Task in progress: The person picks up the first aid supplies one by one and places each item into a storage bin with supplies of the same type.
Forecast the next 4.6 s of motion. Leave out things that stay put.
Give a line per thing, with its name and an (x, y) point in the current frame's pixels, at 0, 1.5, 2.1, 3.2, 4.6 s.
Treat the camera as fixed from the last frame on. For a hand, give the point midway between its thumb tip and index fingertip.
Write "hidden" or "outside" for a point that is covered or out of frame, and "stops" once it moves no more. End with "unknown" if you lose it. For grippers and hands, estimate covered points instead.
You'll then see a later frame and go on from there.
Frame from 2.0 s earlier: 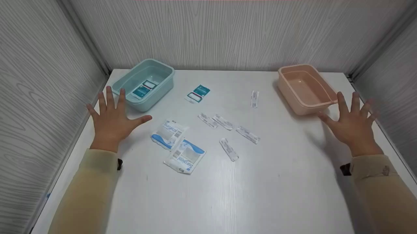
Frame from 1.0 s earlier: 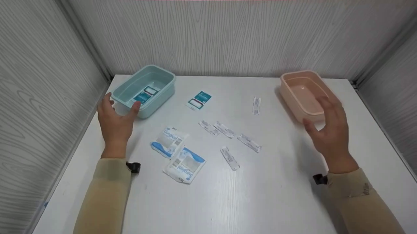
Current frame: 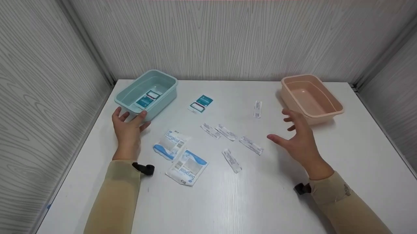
white wrapped adhesive bandage: (251, 146) (250, 145) (259, 138) (302, 98) hidden
left hand: (130, 106) (127, 106) (123, 106) (120, 110) (119, 109)
right hand: (271, 121) (253, 148) (262, 139) (304, 100) (306, 89)

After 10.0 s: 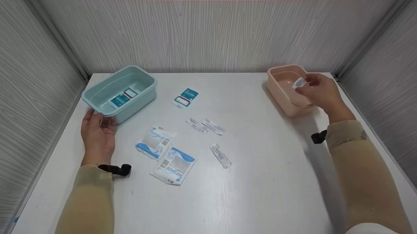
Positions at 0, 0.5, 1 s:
white wrapped adhesive bandage: (299, 83) (306, 86) (299, 102)

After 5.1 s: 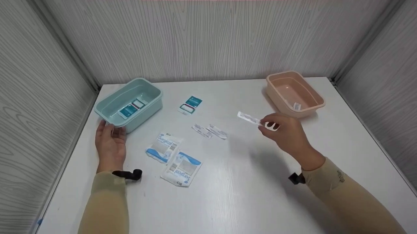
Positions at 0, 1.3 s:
white wrapped adhesive bandage: (251, 120) (296, 86)
right hand: (258, 122) (298, 90)

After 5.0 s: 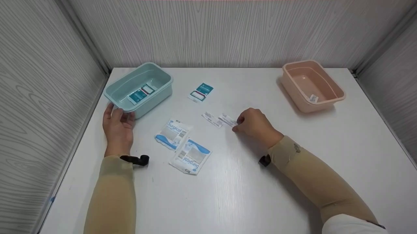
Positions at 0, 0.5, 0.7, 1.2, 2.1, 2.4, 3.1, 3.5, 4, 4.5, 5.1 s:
white wrapped adhesive bandage: (229, 120) (229, 120) (229, 121) (234, 122) (261, 106) (274, 97) (299, 84) (313, 80) (308, 95) stops
right hand: (233, 125) (234, 124) (235, 125) (240, 123) (266, 107) (279, 100) (302, 88) (315, 85) (321, 83) (315, 74) (286, 64)

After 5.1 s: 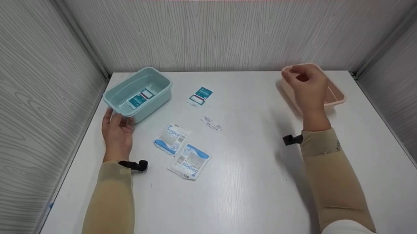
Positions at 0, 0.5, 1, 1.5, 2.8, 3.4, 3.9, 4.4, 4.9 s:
white wrapped adhesive bandage: (212, 124) (212, 124) (212, 124) (212, 124) (211, 126) (214, 122) (230, 100) (266, 73) (289, 72)
right hand: (284, 68) (254, 80) (225, 104) (216, 116) (216, 126) (220, 120) (237, 101) (271, 79) (292, 76)

